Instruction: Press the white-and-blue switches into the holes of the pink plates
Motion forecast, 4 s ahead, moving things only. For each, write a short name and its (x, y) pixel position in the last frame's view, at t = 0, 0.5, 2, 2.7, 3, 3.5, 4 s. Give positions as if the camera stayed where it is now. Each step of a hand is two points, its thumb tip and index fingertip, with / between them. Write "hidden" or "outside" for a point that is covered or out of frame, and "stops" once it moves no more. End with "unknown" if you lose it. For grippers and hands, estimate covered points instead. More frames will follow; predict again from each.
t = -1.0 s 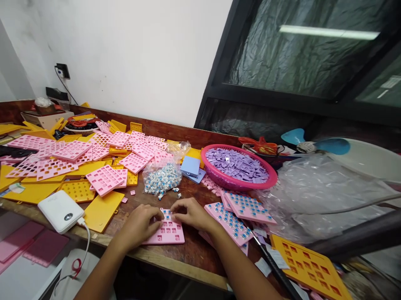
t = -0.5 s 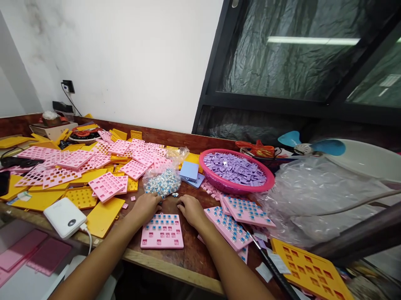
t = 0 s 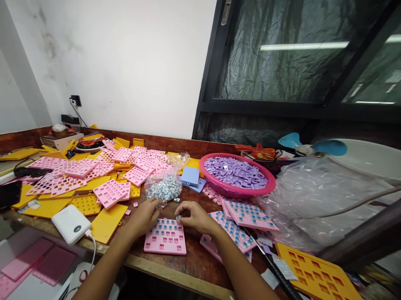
left hand: (159, 210)/(166, 206) (166, 231)/(173, 232) (163, 230)/(167, 235) (165, 206)/(165, 204) (163, 206)/(165, 206) (139, 230)/(144, 233) (145, 232)/(149, 234)
right hand: (178, 222)/(175, 218) (179, 236)/(177, 224) (181, 228)/(178, 227) (179, 228)/(177, 227) (182, 210)/(180, 209) (174, 200)/(174, 197) (171, 228)/(165, 228)

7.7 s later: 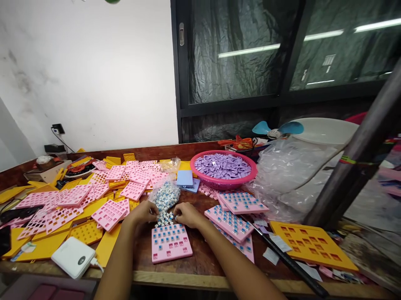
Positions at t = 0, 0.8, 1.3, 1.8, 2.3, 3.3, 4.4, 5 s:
left hand: (159, 219)/(158, 216) (166, 216)/(168, 216) (154, 241)/(156, 235) (152, 256)/(159, 253) (153, 259)/(156, 254) (151, 256)/(154, 259) (164, 248)/(171, 249) (162, 246)/(167, 252)
right hand: (179, 219)/(174, 217) (187, 240)/(184, 237) (185, 240)/(180, 235) (183, 242)/(180, 243) (183, 259)/(177, 247) (157, 223)/(154, 225) (180, 246)/(172, 246) (180, 242)/(170, 244)

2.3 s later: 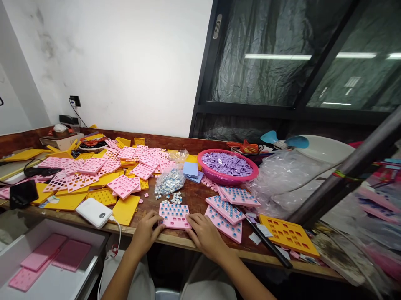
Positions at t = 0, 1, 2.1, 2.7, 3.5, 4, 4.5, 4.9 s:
left hand: (165, 224)/(166, 221) (162, 222)/(164, 224) (173, 218)/(178, 220) (171, 216)/(174, 222) (168, 209)/(169, 207) (158, 197)/(158, 197) (172, 223)/(173, 226) (172, 223)/(169, 222)
right hand: (188, 228)/(183, 219) (166, 200)/(163, 201) (186, 218)/(179, 217) (186, 216)/(178, 216) (185, 203)/(182, 202) (186, 204)/(183, 208) (184, 222)/(181, 221) (184, 221)/(181, 223)

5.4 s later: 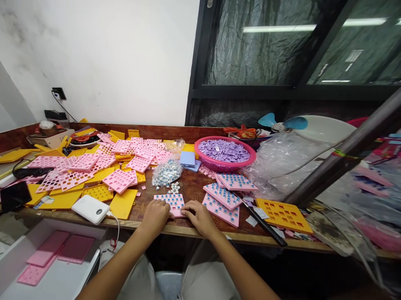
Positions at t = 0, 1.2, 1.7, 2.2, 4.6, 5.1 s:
pink plate with square holes: (171, 205) (171, 205) (171, 205) (164, 206) (249, 186) (249, 199)
stack of pink plates filled with switches: (225, 197) (225, 197) (225, 197) (225, 197) (225, 197) (229, 212)
left hand: (172, 214)/(168, 212) (155, 186)/(159, 186) (163, 188)/(162, 186) (169, 225)/(166, 197) (229, 177)/(225, 174) (229, 194)/(221, 186)
right hand: (183, 210)/(181, 212) (185, 195)/(181, 196) (178, 191)/(176, 191) (175, 210)/(169, 210) (241, 184)/(242, 185) (241, 194)/(242, 192)

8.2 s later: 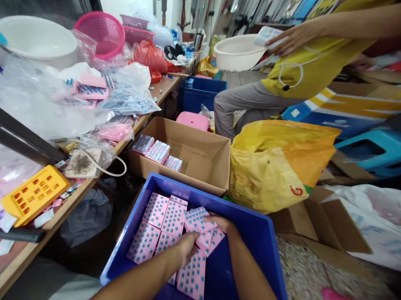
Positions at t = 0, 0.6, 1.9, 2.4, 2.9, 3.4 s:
pink plate with square holes: (199, 221) (194, 226) hidden (213, 235) (218, 245) (208, 230)
stack of pink plates filled with switches: (207, 238) (199, 246) (202, 299) stops
left hand: (200, 230)/(203, 235) (160, 254)/(163, 250) (144, 254)/(149, 250) (144, 254)/(149, 256) stops

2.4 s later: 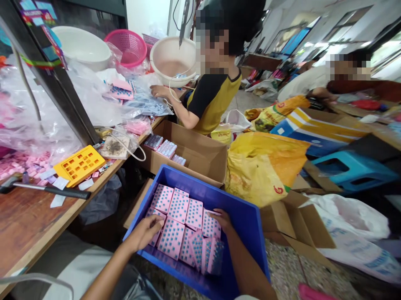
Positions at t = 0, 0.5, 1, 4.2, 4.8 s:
pink plate with square holes: (212, 224) (217, 229) (208, 219) (206, 259) (194, 253)
stack of pink plates filled with switches: (209, 254) (209, 254) (209, 254) (194, 261) (187, 267)
left hand: (165, 221)/(165, 226) (164, 222)/(165, 226) (164, 222)/(164, 226) (162, 228)/(165, 225) (113, 239)/(122, 231)
right hand: (211, 208)/(211, 207) (216, 217)/(219, 219) (206, 200)/(206, 201) (209, 248)/(209, 241) (199, 250)/(198, 252)

